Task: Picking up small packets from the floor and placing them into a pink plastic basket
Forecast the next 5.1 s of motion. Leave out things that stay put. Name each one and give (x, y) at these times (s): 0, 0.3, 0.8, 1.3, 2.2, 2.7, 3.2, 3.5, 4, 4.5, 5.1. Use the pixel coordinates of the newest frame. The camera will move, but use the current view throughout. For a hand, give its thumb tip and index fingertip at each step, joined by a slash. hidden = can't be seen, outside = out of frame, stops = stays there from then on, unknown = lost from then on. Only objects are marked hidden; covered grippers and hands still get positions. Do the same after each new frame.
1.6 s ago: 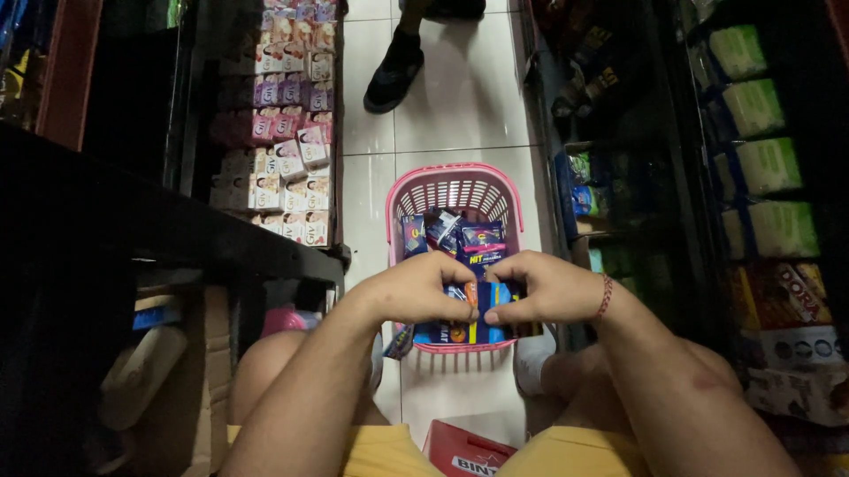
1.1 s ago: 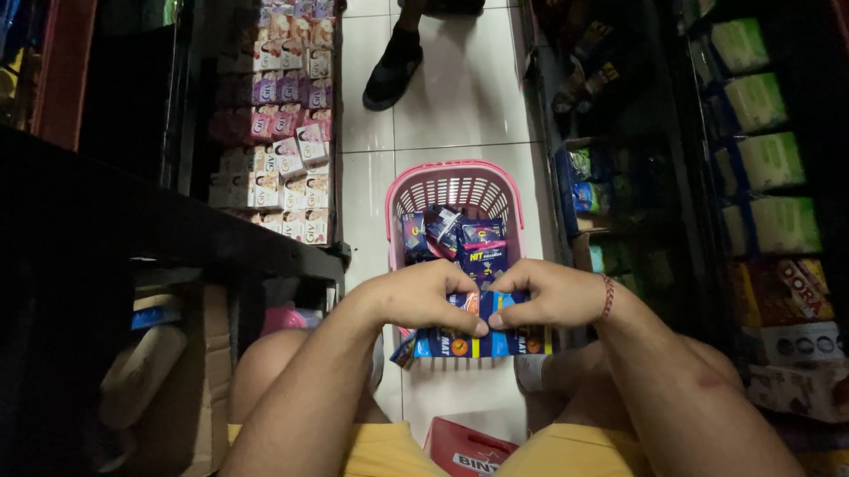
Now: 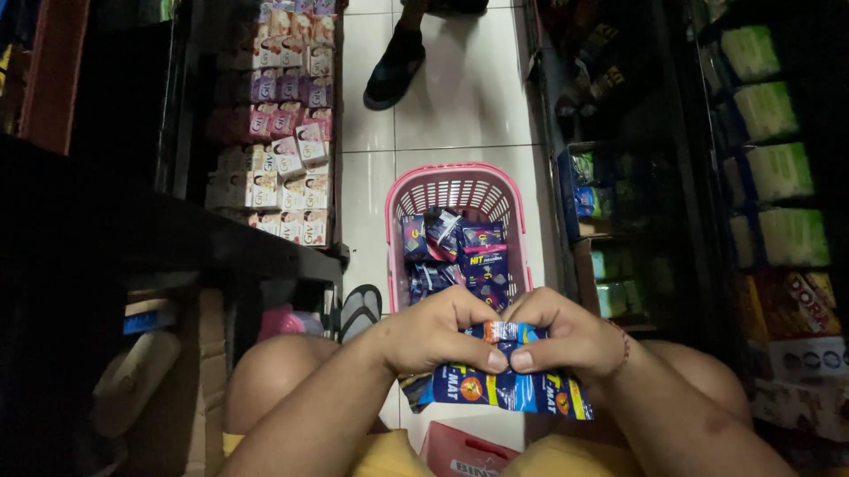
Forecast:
strip of blue HIT Mat sachets: (501, 378) (454, 372) (436, 251) (479, 259) (474, 345) (474, 360) (482, 366) (473, 372) (451, 394) (440, 313) (467, 282)
single blue HIT Mat sachet: hidden (556, 371) (515, 268) (503, 270) (479, 273) stops
single blue HIT Mat sachet: hidden hidden hidden hidden hidden hidden hidden hidden (544, 374) (521, 312) hidden
left hand: (514, 377)/(501, 373) (490, 349)/(510, 351) (435, 215)/(439, 234) (481, 262)/(479, 257) (484, 353)/(474, 344) (476, 363)/(472, 349) (479, 372)/(468, 362) (488, 363)/(479, 362) (495, 391)/(489, 384) (461, 285)/(458, 288) (483, 262)/(477, 252)
right hand: (502, 376)/(537, 376) (533, 330)/(531, 352) (502, 253)/(507, 231) (499, 233)/(492, 228) (489, 320)/(490, 323) (489, 357)/(504, 359) (491, 366)/(515, 367) (484, 362)/(518, 365) (515, 369)/(527, 378) (509, 309)/(498, 297) (486, 256)/(486, 245)

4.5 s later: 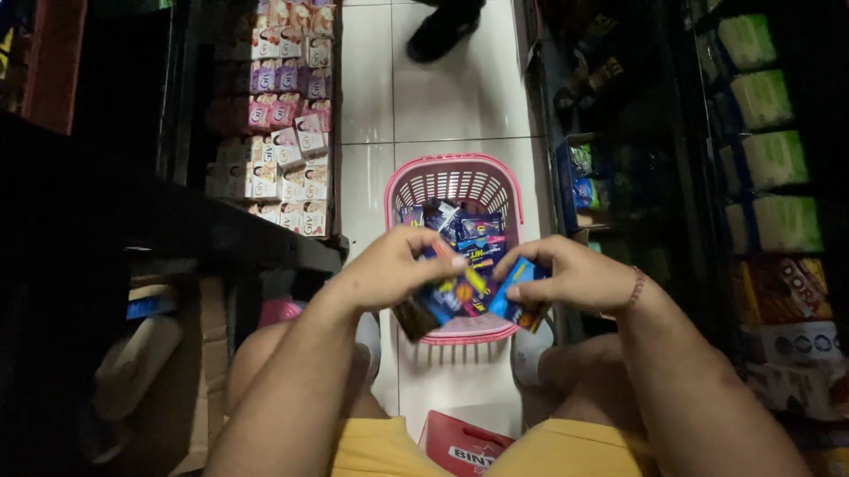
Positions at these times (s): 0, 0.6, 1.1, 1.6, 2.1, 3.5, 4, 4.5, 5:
strip of blue HIT Mat sachets: (440, 294) (467, 263) (450, 316) (478, 347) (472, 348) (464, 271) (471, 263) (471, 331) (476, 338)
single blue HIT Mat sachet: (520, 294) hidden hidden (481, 281) stops
left hand: (461, 266)/(458, 270) (483, 242)/(478, 234) (472, 322)/(465, 312) (472, 345)/(473, 330) (480, 341)/(473, 340) (476, 241)/(468, 240) (477, 282)/(469, 275) (468, 331)/(464, 317) (473, 340)/(467, 330)
right hand: (508, 291)/(497, 281) (486, 240)/(486, 229) (481, 310)/(465, 247) (482, 348)/(507, 345) (485, 338)/(501, 342) (469, 263)/(470, 251) (509, 235)/(506, 227) (486, 324)/(491, 315) (489, 333)/(506, 335)

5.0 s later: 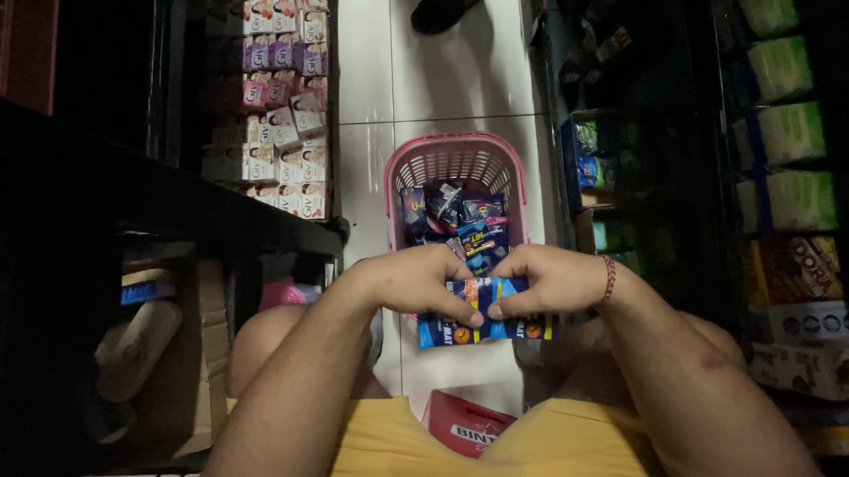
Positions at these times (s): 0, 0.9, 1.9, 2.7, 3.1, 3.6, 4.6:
strip of blue HIT Mat sachets: (478, 321) (410, 331) (483, 229) (477, 271) (477, 271) hidden hidden
left hand: (474, 323)/(469, 313) (444, 321)/(432, 317) (487, 218)/(482, 216) (447, 222)/(443, 228) (475, 269)/(456, 258) (469, 253)/(468, 272) (463, 253)/(447, 250)
right hand: (491, 316)/(508, 317) (514, 304)/(534, 307) (490, 212)/(499, 192) (525, 208)/(542, 172) (515, 220)/(523, 191) (514, 223)/(517, 198) (515, 225)/(514, 196)

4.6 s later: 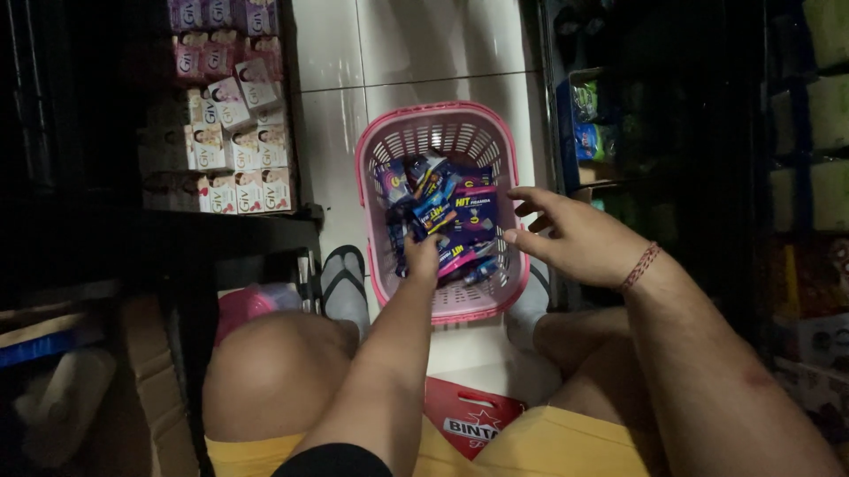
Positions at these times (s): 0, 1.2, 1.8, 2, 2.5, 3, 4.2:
strip of navy and pink HIT Piramida packets: hidden hidden (417, 250) (418, 248) (417, 233) (452, 215) (462, 268)
left hand: (447, 232)/(429, 228) (448, 220)/(438, 224) (444, 230)/(440, 244) (438, 222)/(430, 243) (427, 229)/(392, 254) (469, 215)/(429, 191) (477, 322)/(442, 226)
right hand: (506, 236)/(505, 193) (501, 235)/(500, 193) (501, 235)/(495, 194) (502, 233)/(495, 192) (495, 218)/(495, 180) (477, 200)/(487, 160) (559, 185)/(542, 192)

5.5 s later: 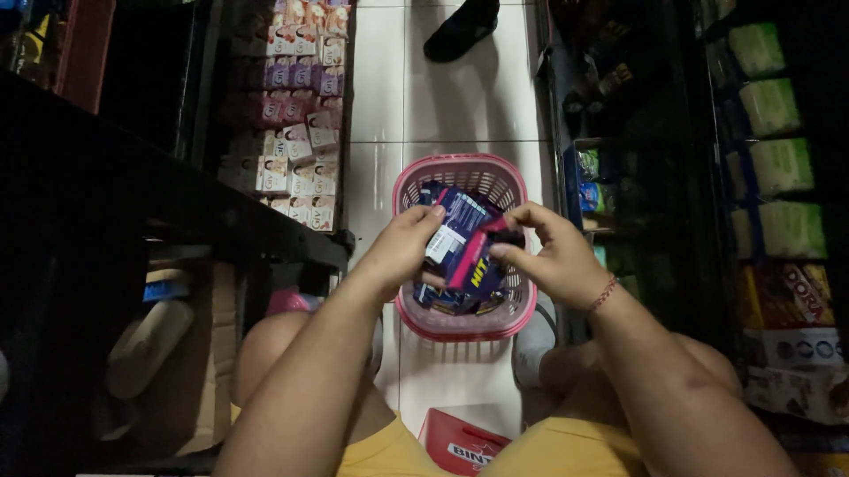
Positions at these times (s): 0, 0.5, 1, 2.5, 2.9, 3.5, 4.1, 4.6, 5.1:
strip of navy and pink HIT Piramida packets: (464, 245) (511, 221) (514, 239) (510, 249) (533, 283) (537, 293) (497, 342) (491, 375) (505, 380)
left hand: (446, 207)/(449, 217) (469, 218)/(481, 251) (509, 267)/(506, 260) (509, 271)/(507, 278) (523, 312)/(518, 314) (542, 315)/(536, 326) (511, 335)/(501, 343) (486, 371)/(472, 369) (493, 360)/(467, 366)
right hand: (490, 251)/(500, 229) (545, 192)/(548, 189) (530, 202)/(525, 200) (576, 176)/(582, 152) (546, 206)/(546, 226) (560, 193)/(562, 218) (518, 259)/(512, 210) (491, 369)/(515, 367) (492, 354)/(512, 371)

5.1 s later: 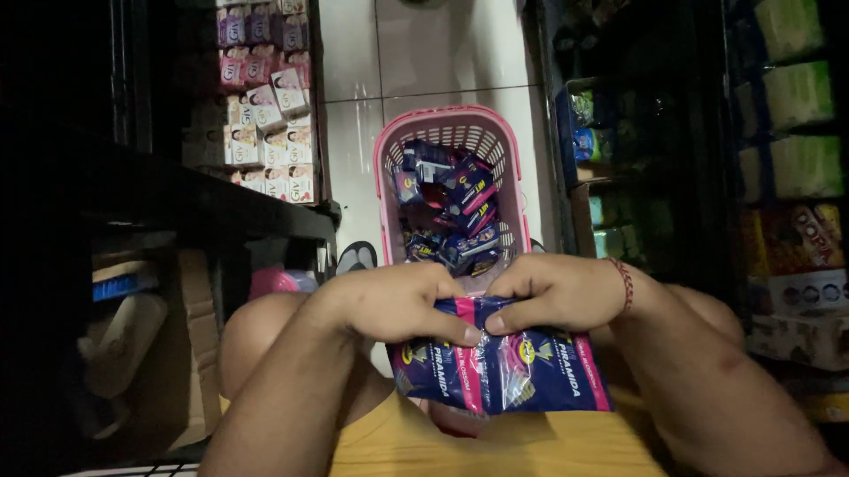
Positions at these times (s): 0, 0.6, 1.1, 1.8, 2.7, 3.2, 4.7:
strip of navy and pink HIT Piramida packets: (494, 360) (423, 255) (447, 217) (484, 251) (479, 332) (400, 307) (490, 204)
left hand: (479, 343)/(452, 350) (437, 225)/(429, 240) (444, 178)/(440, 196) (452, 250)/(459, 249) (469, 300)/(466, 310) (423, 265)/(417, 276) (457, 215)/(451, 226)
right hand: (479, 333)/(501, 349) (498, 216)/(500, 200) (469, 235)/(458, 189) (572, 147)/(558, 114) (475, 304)/(500, 321) (553, 233)/(561, 243) (537, 150)/(543, 149)

